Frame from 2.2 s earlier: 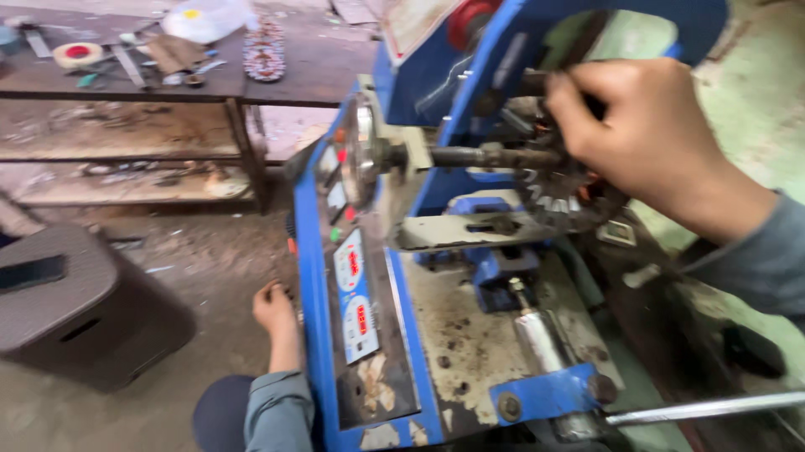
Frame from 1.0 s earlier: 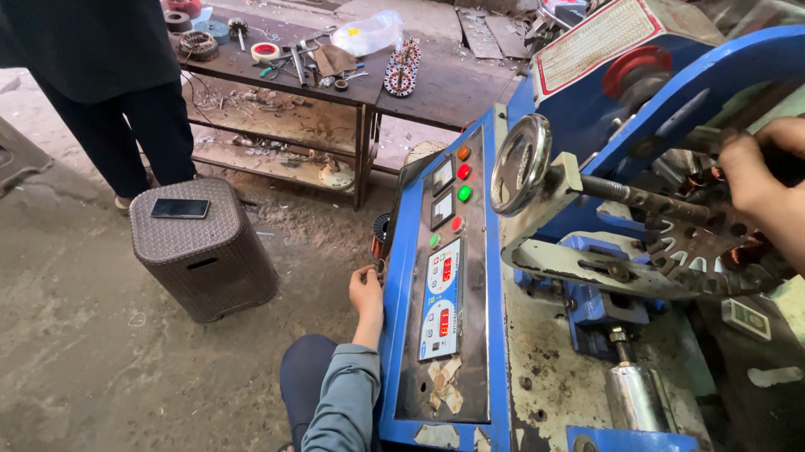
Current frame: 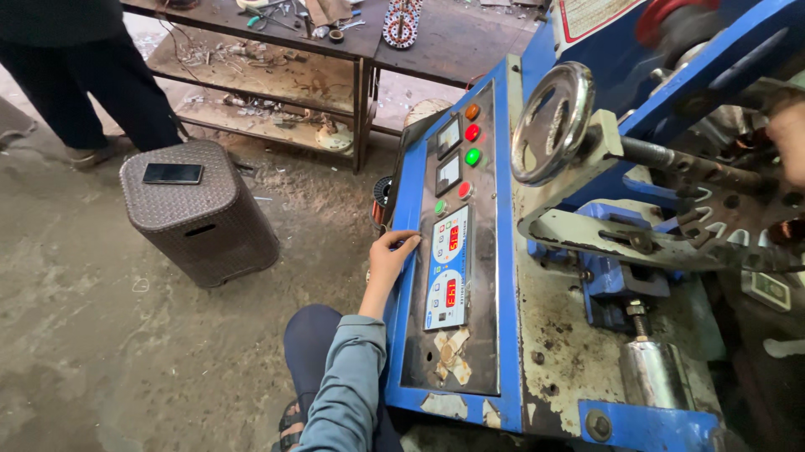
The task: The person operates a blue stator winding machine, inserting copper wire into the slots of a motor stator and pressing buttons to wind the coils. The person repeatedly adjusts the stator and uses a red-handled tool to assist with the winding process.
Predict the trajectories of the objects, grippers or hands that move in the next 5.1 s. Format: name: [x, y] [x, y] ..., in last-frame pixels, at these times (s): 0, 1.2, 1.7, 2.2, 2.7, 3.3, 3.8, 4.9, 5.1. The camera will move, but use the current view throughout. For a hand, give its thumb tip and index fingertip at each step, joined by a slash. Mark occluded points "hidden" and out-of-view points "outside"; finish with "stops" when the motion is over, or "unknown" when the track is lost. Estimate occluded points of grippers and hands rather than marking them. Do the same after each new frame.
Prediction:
motor stator with copper coils: [752, 195] hidden hidden [728, 191] [735, 186] [776, 192] [781, 196] outside outside
left hand: [416, 239]/[414, 233] [418, 237]/[417, 238] [415, 232]/[414, 239] [412, 231]/[416, 236] [409, 231]/[416, 236] [408, 233]/[416, 238] [407, 231]/[415, 238] [419, 225]/[433, 236] [419, 225]/[434, 236]

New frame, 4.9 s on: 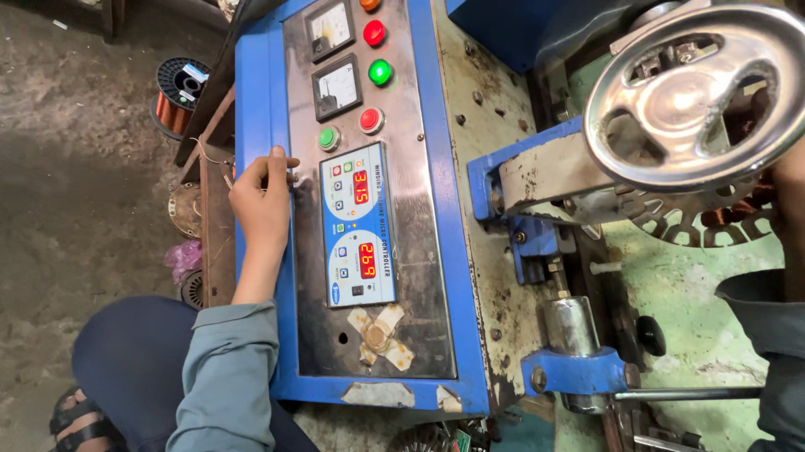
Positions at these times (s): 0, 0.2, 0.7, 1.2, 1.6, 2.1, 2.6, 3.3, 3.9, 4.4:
motor stator with copper coils: [711, 195] [710, 196] [698, 178] [684, 182] [652, 174] [632, 156] [632, 152] [623, 150] [613, 141] [622, 127]
left hand: [277, 150]/[292, 163] [277, 150]/[294, 164] [260, 152]/[274, 167] [235, 152]/[250, 167] [232, 150]/[242, 163] [232, 172]/[239, 179] [238, 170]/[242, 178] [239, 186]/[241, 185] [480, 234]/[471, 188] [652, 172]/[609, 111]
right hand: [765, 89]/[735, 104] [779, 89]/[743, 104] [803, 96]/[752, 112] [753, 100]/[710, 121] [710, 78]/[682, 109] [694, 55]/[659, 77] [690, 55]/[655, 76] [680, 50]/[650, 62] [661, 47]/[637, 63] outside

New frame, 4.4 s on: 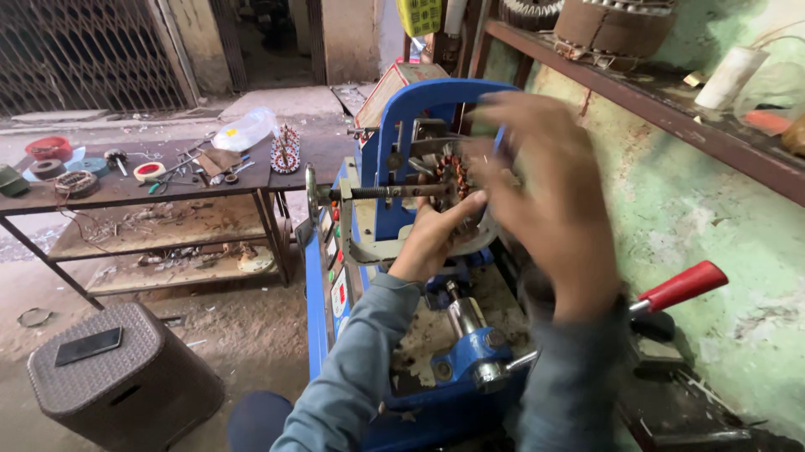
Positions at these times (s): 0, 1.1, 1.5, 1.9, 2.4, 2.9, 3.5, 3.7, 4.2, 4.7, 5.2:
motor stator with copper coils: [455, 186] [467, 190] [471, 186] [477, 184] [477, 185] [487, 182] [489, 184] [487, 186] [482, 184] [492, 180] [492, 185]
red-handled metal lever: [631, 309] [456, 318] [618, 313] [613, 321] [542, 345] stops
left hand: [478, 199]/[460, 180] [488, 230]/[451, 182] [489, 229]/[450, 191] [494, 233]/[454, 192] [492, 230]/[448, 183] [333, 318]/[328, 298] [339, 317]/[350, 288] [339, 323]/[349, 290] [299, 342]/[292, 330] [305, 337]/[304, 331] [309, 342]/[308, 338]
right hand: [487, 184]/[502, 145] [416, 307]/[442, 281] [715, 232]/[714, 245] [704, 253]/[740, 242] [466, 167]/[462, 144] [477, 160]/[479, 147] [478, 160]/[484, 147] [475, 162]/[480, 145] [470, 162]/[477, 147] [482, 163]/[487, 155] [482, 165]/[484, 162]

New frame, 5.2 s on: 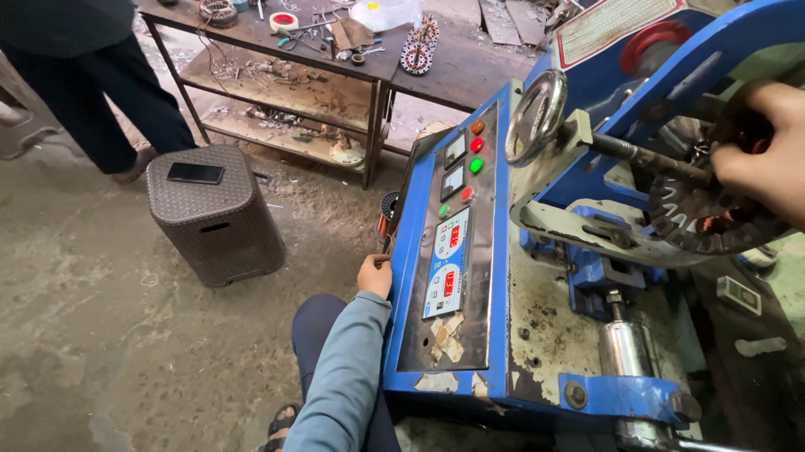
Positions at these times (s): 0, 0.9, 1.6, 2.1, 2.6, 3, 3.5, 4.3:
right hand: [718, 153]/[723, 151] [717, 151]/[720, 131] [713, 153]/[722, 130] [715, 152]/[725, 125] [715, 153]/[723, 131] [711, 150]/[728, 127] [710, 151]/[732, 135] [714, 161]/[723, 126]

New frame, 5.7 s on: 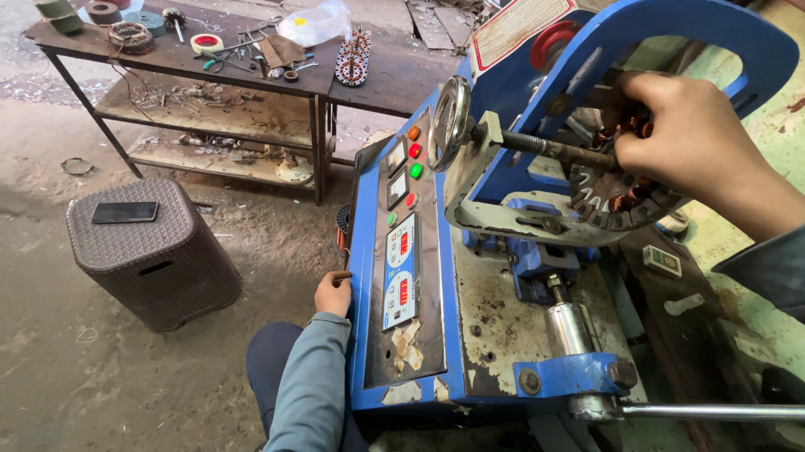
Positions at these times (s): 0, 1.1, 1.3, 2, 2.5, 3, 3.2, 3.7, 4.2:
right hand: [625, 139]/[626, 105] [614, 139]/[621, 113] [615, 139]/[619, 113] [611, 143]/[609, 98] [615, 143]/[612, 103] [612, 141]/[612, 105] [612, 143]/[610, 105] [609, 139]/[610, 118] [608, 140]/[609, 113]

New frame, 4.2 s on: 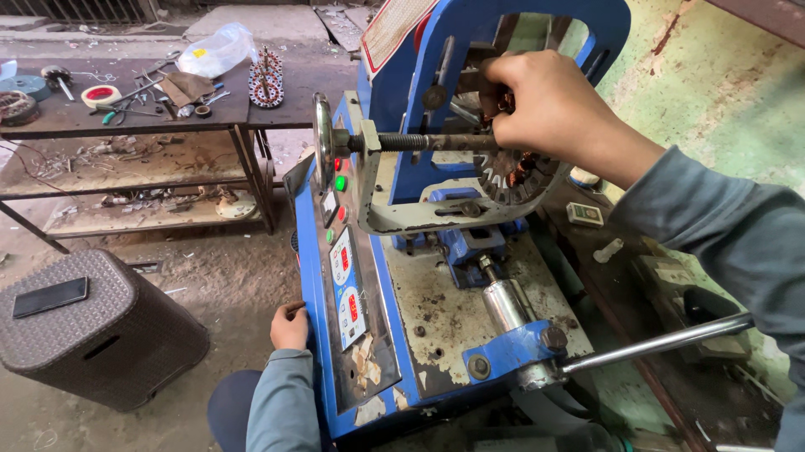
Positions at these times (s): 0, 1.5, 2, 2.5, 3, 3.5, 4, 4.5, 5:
motor stator with copper coils: [516, 151] [517, 150] [517, 149] [518, 149] [517, 149] [508, 145] [509, 147] [512, 142] [500, 132]
left hand: [302, 305]/[301, 298] [302, 302]/[301, 296] [303, 300]/[301, 294] [303, 301]/[301, 294] [306, 299]/[302, 293] [289, 242]/[291, 237] [377, 40]/[396, 37] [384, 60]/[401, 80] [421, 195]/[431, 196]
right hand: [500, 117]/[496, 91] [502, 118]/[495, 89] [504, 120]/[496, 96] [504, 119]/[499, 93] [500, 117]/[498, 92] [490, 114]/[490, 91] [488, 116]/[488, 94] [495, 115]/[492, 92] [478, 112]/[475, 84]

